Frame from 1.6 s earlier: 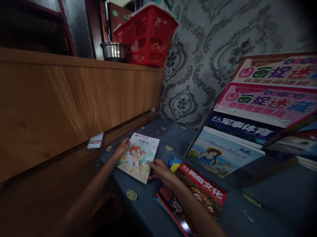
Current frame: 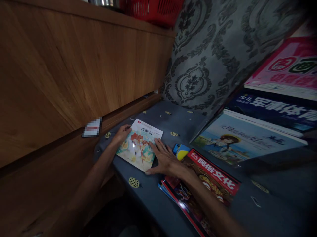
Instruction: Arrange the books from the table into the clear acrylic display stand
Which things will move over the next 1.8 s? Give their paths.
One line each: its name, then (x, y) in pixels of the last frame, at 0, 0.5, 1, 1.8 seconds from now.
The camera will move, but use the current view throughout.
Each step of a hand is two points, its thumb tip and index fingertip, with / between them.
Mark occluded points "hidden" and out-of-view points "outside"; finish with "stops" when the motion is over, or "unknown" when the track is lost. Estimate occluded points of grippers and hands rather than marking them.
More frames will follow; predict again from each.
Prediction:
Journey to the West book with teal back: (140, 145) (140, 143) (143, 141) (146, 149)
right hand: (144, 175)/(148, 142) (148, 172)/(149, 138) (149, 155)/(164, 128) (160, 145)/(160, 137)

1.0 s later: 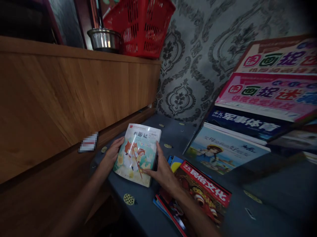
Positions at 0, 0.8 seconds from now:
Journey to the West book with teal back: (137, 154) (141, 162)
left hand: (126, 139)/(126, 138) (146, 150)/(146, 144)
right hand: (142, 168)/(156, 141) (154, 157)/(154, 149)

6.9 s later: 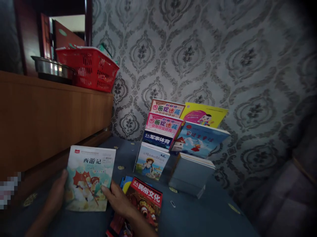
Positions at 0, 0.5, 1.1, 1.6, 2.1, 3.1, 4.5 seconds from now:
Journey to the West book with teal back: (90, 178) (91, 179) (94, 180) (91, 186) (90, 192) (87, 199) (82, 200)
right hand: (100, 188)/(96, 177) (101, 188)/(98, 178) (105, 183)/(103, 173) (102, 184)/(100, 179) (102, 184)/(101, 180) (103, 193)/(105, 181) unknown

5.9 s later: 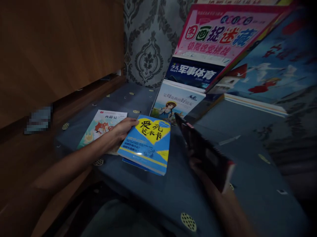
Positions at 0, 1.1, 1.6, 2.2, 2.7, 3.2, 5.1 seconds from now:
Journey to the West book with teal back: (103, 130) (103, 130) (103, 130) (104, 132) (106, 133) (107, 133) (156, 111)
red folk culture magazine: (204, 153) (156, 152) (161, 158) (152, 156) (174, 140) stops
blue and yellow book: (147, 143) (134, 144) (147, 146) (156, 126) (160, 128) stops
left hand: (142, 122)/(144, 120) (142, 130)/(139, 128) (159, 135)/(157, 129) (127, 119)/(127, 118) (102, 119)/(96, 119) (100, 118)/(95, 117) unknown
right hand: (197, 147)/(192, 143) (165, 144)/(172, 135) (172, 144)/(175, 139) (162, 140)/(165, 135) (119, 141)/(114, 131) (113, 125)/(121, 116) (202, 114)/(173, 108)

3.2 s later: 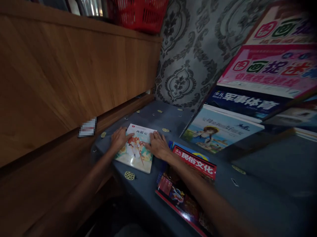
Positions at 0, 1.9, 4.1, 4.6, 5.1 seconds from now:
Journey to the West book with teal back: (136, 147) (214, 144) hidden hidden hidden
right hand: (145, 142)/(151, 134) (282, 160)/(227, 140) unknown

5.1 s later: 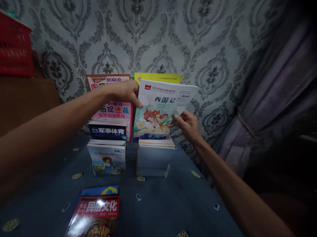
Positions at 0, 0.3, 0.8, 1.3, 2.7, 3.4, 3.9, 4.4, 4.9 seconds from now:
Journey to the West book with teal back: (160, 109) (160, 114) (155, 114) (155, 118) (189, 111) (237, 119) (237, 127) (247, 139) (240, 147)
blue fairy tale book: (151, 136) (151, 136) (151, 136) (151, 136) (151, 136) (155, 120) (155, 121) (159, 124) (156, 123)
left hand: (141, 107)/(142, 103) (142, 111)/(147, 106) (140, 100)/(137, 97) unknown
right hand: (173, 116)/(169, 109) (172, 120)/(168, 115) (166, 120)/(164, 116) (165, 124)/(164, 122) (215, 97)/(213, 97) (262, 115)/(265, 116) (274, 117)/(269, 118) (287, 130)/(283, 128) unknown

